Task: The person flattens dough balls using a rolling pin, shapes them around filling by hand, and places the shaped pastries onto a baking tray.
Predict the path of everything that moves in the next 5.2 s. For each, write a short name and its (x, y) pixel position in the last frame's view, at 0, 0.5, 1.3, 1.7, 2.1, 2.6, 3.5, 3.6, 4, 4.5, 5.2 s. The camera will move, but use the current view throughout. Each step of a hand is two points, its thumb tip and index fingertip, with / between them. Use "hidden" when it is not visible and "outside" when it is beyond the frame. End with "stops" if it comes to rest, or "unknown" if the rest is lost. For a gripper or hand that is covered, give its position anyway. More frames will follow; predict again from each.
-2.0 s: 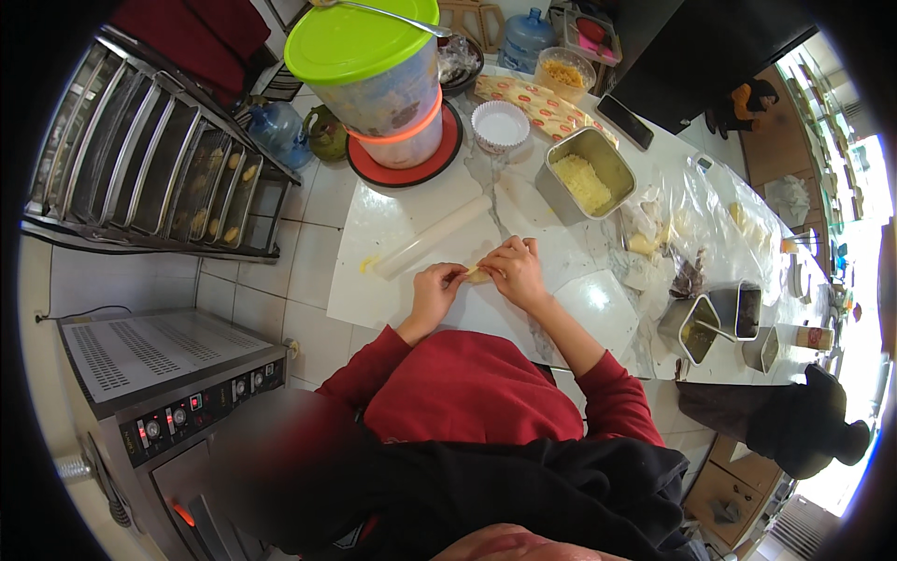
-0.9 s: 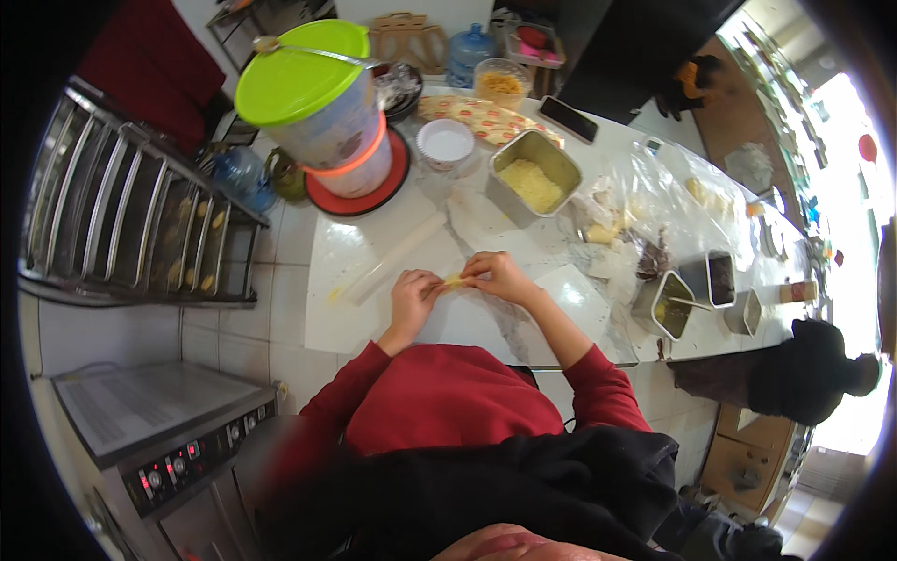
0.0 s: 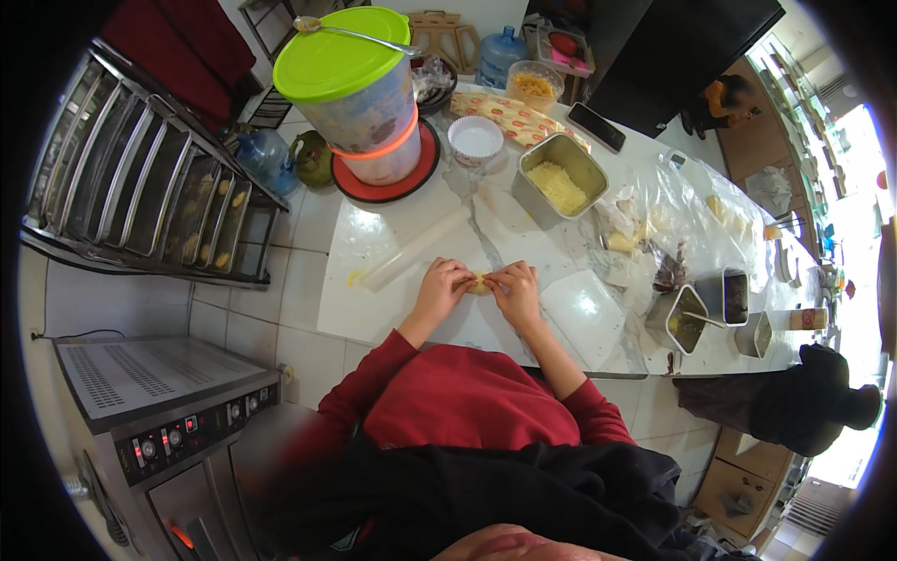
left hand: (471, 284)/(469, 277) (468, 283)/(468, 277) (455, 281)/(456, 274) (467, 284)/(466, 274) (471, 281)/(469, 275) (472, 280)/(468, 275) (460, 279)/(457, 274) (463, 280)/(460, 275) (456, 282)/(456, 271) stops
right hand: (489, 286)/(488, 278) (487, 281)/(487, 277) (467, 284)/(467, 278) (486, 284)/(487, 277) (497, 283)/(499, 278) (502, 284)/(501, 276) (484, 279)/(484, 273) (477, 279)/(477, 274) (492, 284)/(492, 276) (496, 280)/(497, 273) (509, 282)/(507, 271)

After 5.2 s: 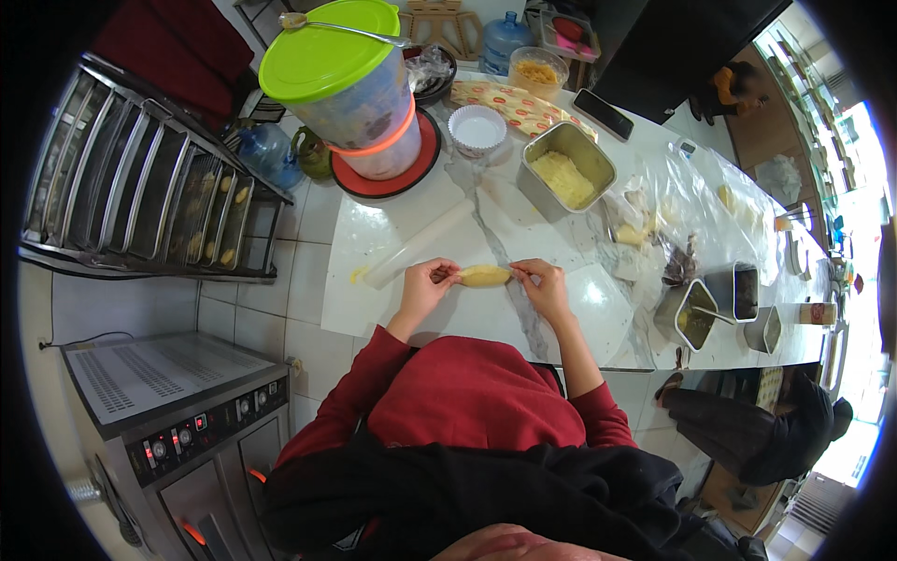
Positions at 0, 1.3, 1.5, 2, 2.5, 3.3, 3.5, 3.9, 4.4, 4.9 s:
left hand: (457, 279)/(457, 269) (471, 272)/(472, 254) (476, 275)/(478, 256) (467, 276)/(468, 255) (466, 275)/(468, 253) (477, 276)/(478, 245) (476, 283)/(481, 254) (468, 276)/(471, 250) (461, 280)/(459, 247) (400, 362)/(387, 357)
right hand: (516, 276)/(513, 264) (519, 270)/(516, 260) (513, 268)/(511, 258) (514, 270)/(513, 264) (520, 273)/(517, 254) (507, 274)/(507, 251) (502, 280)/(499, 254) (494, 280)/(483, 253) (493, 282)/(476, 253) (497, 269)/(480, 248)

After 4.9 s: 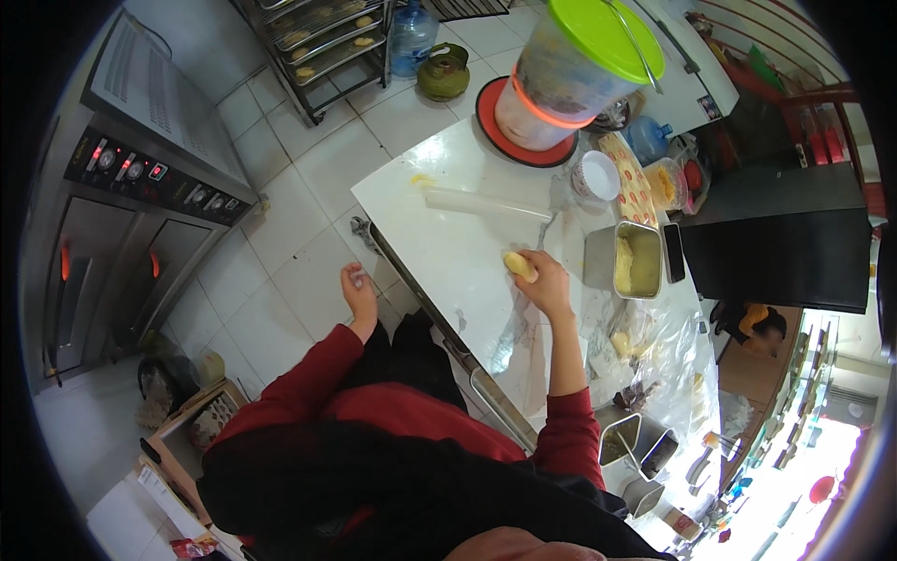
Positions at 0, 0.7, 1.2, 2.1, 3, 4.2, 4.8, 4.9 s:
oblong filled dough roll: (520, 266) (468, 361) (430, 356) (427, 356) hidden hidden hidden hidden
white rolling pin: (486, 206) (486, 206) (486, 206) (486, 206) (486, 206) (482, 202) (367, 167) (352, 145)
metal baking tray: (413, 288) (419, 292) (380, 318) (380, 318) (420, 292) (398, 310) stops
left hand: (371, 277)/(365, 263) (372, 304)/(386, 314) (313, 347)/(326, 351) (310, 346)/(325, 347) (387, 279)/(395, 292) (451, 212)/(456, 189) (360, 189)/(362, 174) (346, 170)/(347, 158)
right hand: (520, 280)/(523, 253) (478, 367)/(471, 334) (417, 358)/(438, 349) (420, 355)/(437, 344) (302, 378)/(315, 381) (532, 386)/(553, 369) (635, 280)/(635, 277) (638, 283)/(637, 283)

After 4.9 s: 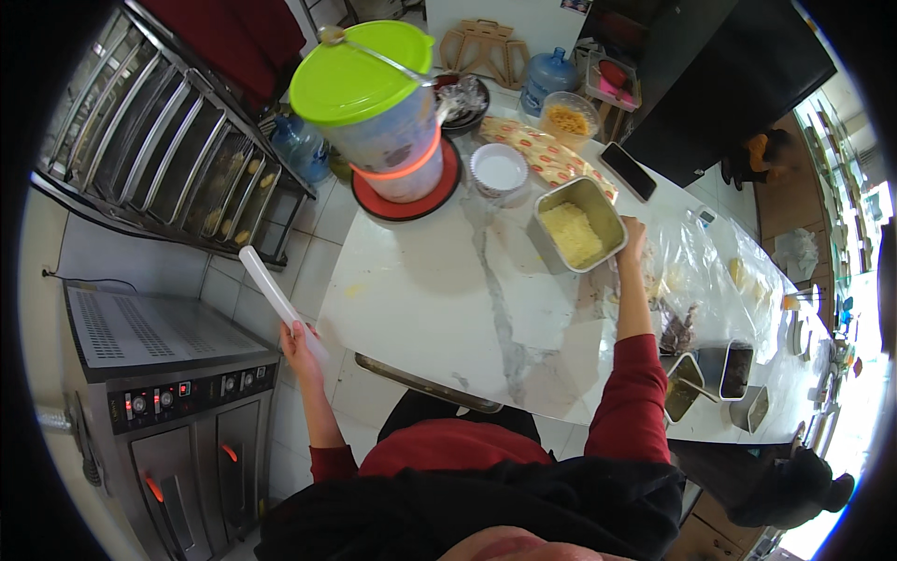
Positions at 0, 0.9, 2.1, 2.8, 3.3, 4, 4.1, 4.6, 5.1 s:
white rolling pin: (283, 304) (269, 291) (296, 291) (429, 293) (522, 286) (482, 319) (469, 316) (332, 308) (262, 269)
clear plastic sheet: (750, 285) (750, 285) (750, 285) (763, 302) (774, 294) (766, 305) (766, 305) (748, 255) (767, 305)
round yellow dough piece: (737, 269) (737, 269) (737, 269) (737, 269) (737, 269) (722, 273) (725, 272) (822, 261) (826, 373)
left hand: (295, 322)/(293, 309) (279, 304)/(280, 294) (301, 305)/(305, 288) (419, 302)/(412, 280) (500, 302)/(484, 279) (459, 335)/(442, 309) (448, 333)/(433, 307) (329, 315)/(327, 292) (287, 282)/(286, 266)
right hand: (611, 222)/(611, 221) (481, 328)/(475, 315) (477, 282)/(502, 258) (739, 273)/(766, 258) (764, 323)/(762, 316) (727, 281)/(717, 262) (729, 280)/(723, 261) (821, 267)/(831, 253) (832, 361)/(837, 369)

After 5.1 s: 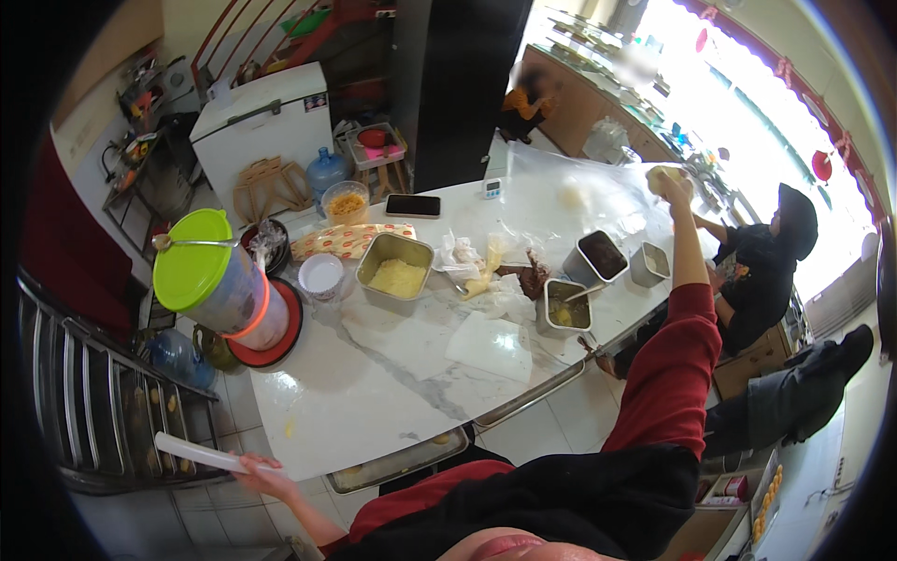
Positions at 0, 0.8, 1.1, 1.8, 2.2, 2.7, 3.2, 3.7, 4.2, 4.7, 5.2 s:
white rolling pin: (213, 457) (526, 222) (486, 197) (259, 418) (254, 454) (377, 410) (373, 369) (401, 423) (309, 421) (309, 381) (310, 390)
clear plastic sheet: (582, 196) (531, 239) (548, 259) (502, 273) stops
round yellow dough piece: (664, 181) (591, 269) (621, 285) (393, 405) (390, 404) (388, 398) (388, 398) (388, 398) (389, 399) (396, 377) (390, 391)
left hand: (237, 458)/(228, 450) (531, 262)/(529, 238) (502, 231)/(494, 213) (303, 447)/(292, 437) (288, 481)/(279, 472) (366, 433)/(358, 408) (344, 363)/(340, 380) (380, 445)/(374, 430) (311, 467)/(297, 456) (310, 420)/(296, 407) (402, 422)/(367, 388)
right hand: (656, 170)/(669, 169) (609, 277)/(605, 261) (642, 299)/(638, 274) (397, 422)/(380, 387) (397, 418)/(378, 390) (398, 411)/(388, 372) (381, 341)/(391, 339) (432, 411)/(415, 398) (387, 387)/(380, 378) (393, 381)/(390, 368) (413, 388)/(390, 358)

